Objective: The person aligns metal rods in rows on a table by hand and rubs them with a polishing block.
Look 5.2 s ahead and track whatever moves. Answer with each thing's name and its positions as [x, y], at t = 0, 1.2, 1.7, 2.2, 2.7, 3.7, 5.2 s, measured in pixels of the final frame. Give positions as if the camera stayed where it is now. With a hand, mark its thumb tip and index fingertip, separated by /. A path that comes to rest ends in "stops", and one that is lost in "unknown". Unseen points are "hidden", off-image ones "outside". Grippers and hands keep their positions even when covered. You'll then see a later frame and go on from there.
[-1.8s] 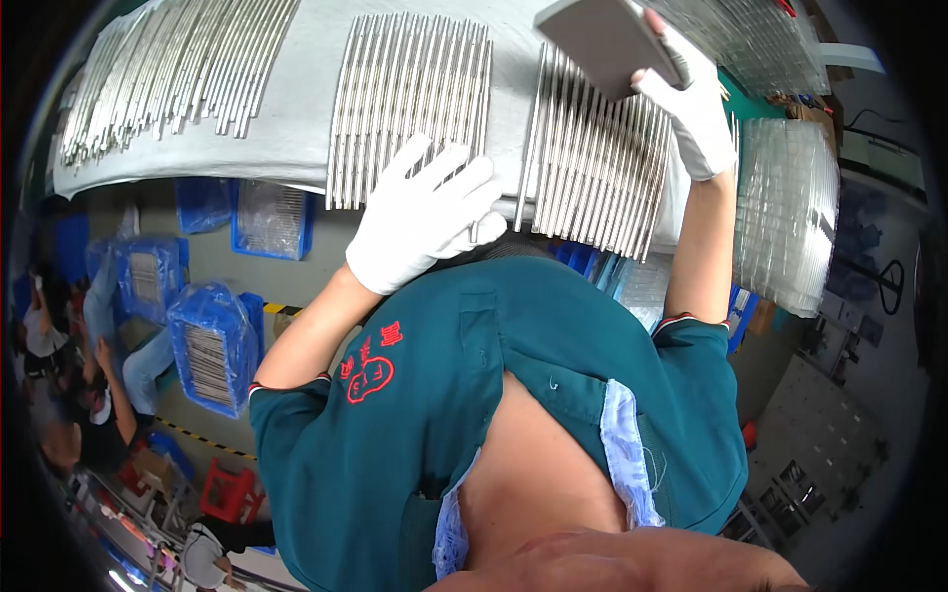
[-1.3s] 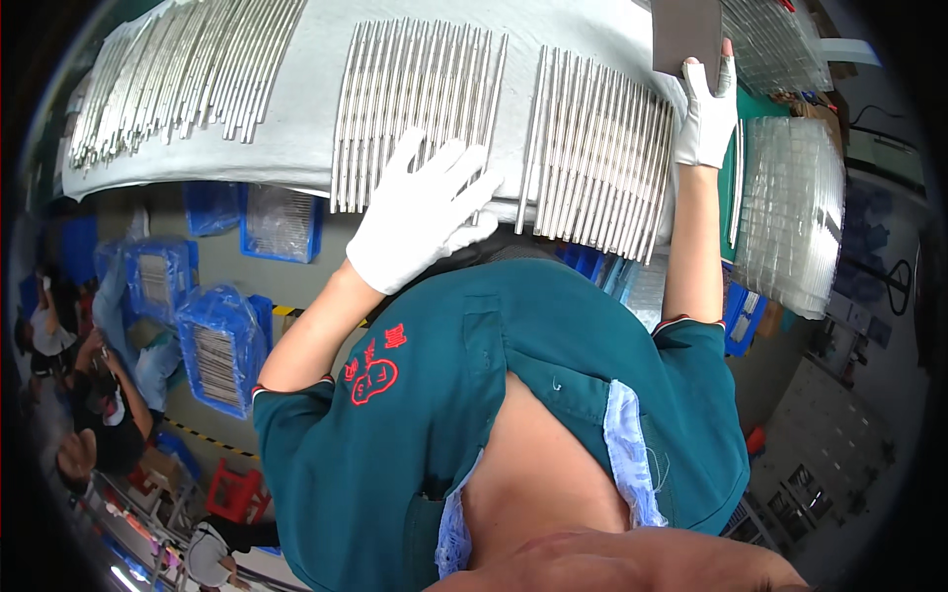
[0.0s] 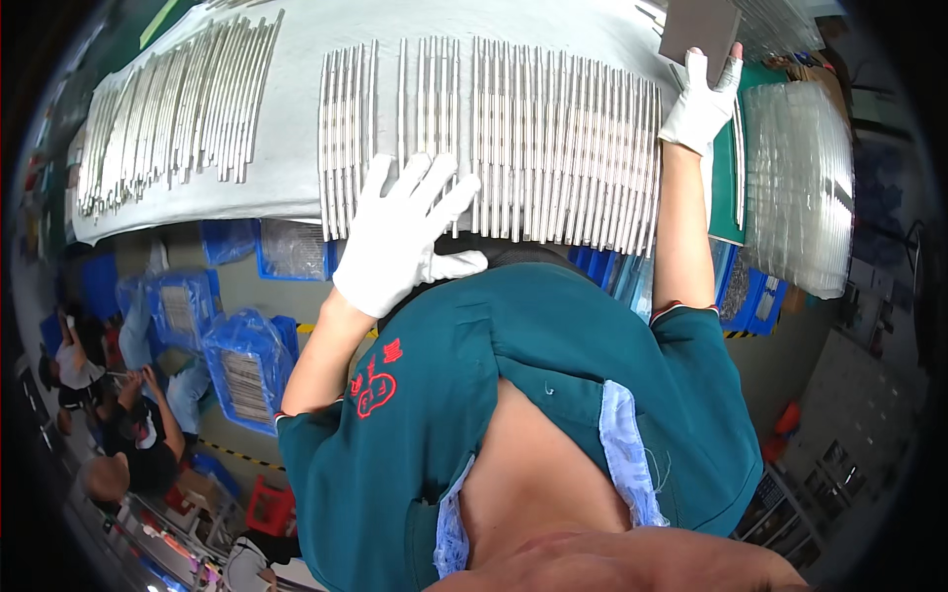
dark gray polishing block: [699, 33] [682, 21] [684, 25] [483, 110] [431, 101] [699, 32] [677, 31]
batch of shiny metal rods: [397, 136] [428, 131] [433, 131] [424, 137] [424, 137] [425, 136] [396, 117]
left hand: [478, 262]/[462, 172] [399, 184]/[397, 142] [407, 178]/[412, 146] [419, 189]/[415, 150] [429, 189]/[433, 148] [435, 225]/[416, 156] [447, 182]/[426, 108]
right hand: [690, 46]/[734, 43] [665, 40]/[721, 30] [670, 40]/[723, 32] [516, 131]/[490, 82] [479, 122]/[446, 78] [697, 53]/[731, 42] [674, 52]/[711, 41]

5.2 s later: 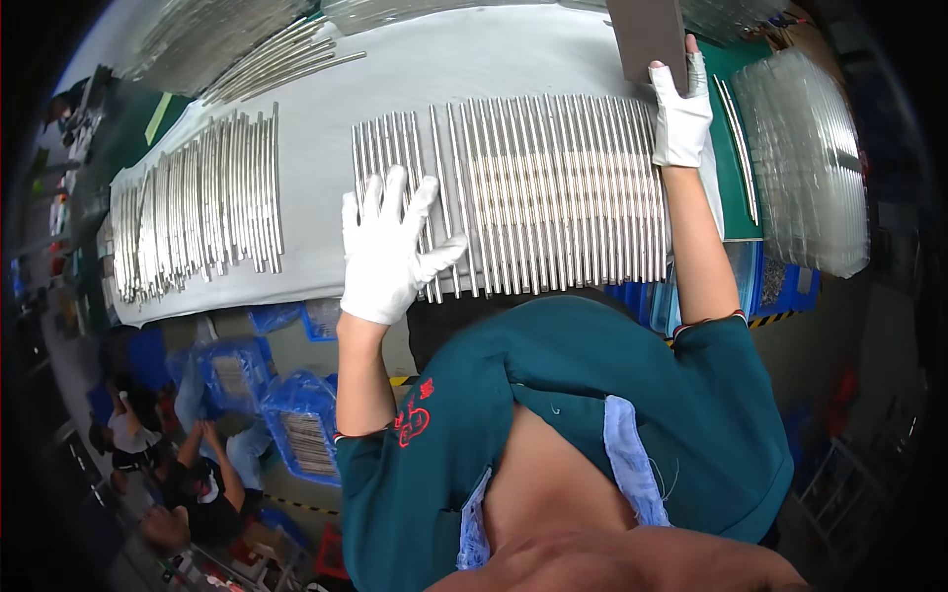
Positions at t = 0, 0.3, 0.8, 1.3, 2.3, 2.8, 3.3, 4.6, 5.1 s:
dark gray polishing block: [647, 36] [647, 37] [646, 38] [655, 29] [707, 44] [708, 54] [715, 53] hidden hidden
batch of shiny metal rods: [403, 195] [402, 196] [399, 198] [372, 212] [372, 212] [372, 212] [372, 212] [425, 199] [428, 211]
batch of shiny metal rods: [578, 189] [578, 189] [578, 189] [570, 189] [582, 191] [612, 185] [587, 186] [580, 198] [605, 192]
left hand: [465, 245]/[430, 178] [472, 235]/[429, 171] [465, 240]/[424, 176] [577, 270]/[572, 186] [571, 273]/[569, 187] [620, 282]/[639, 202] [609, 276]/[629, 205] [385, 206]/[351, 169] [385, 204]/[355, 170]

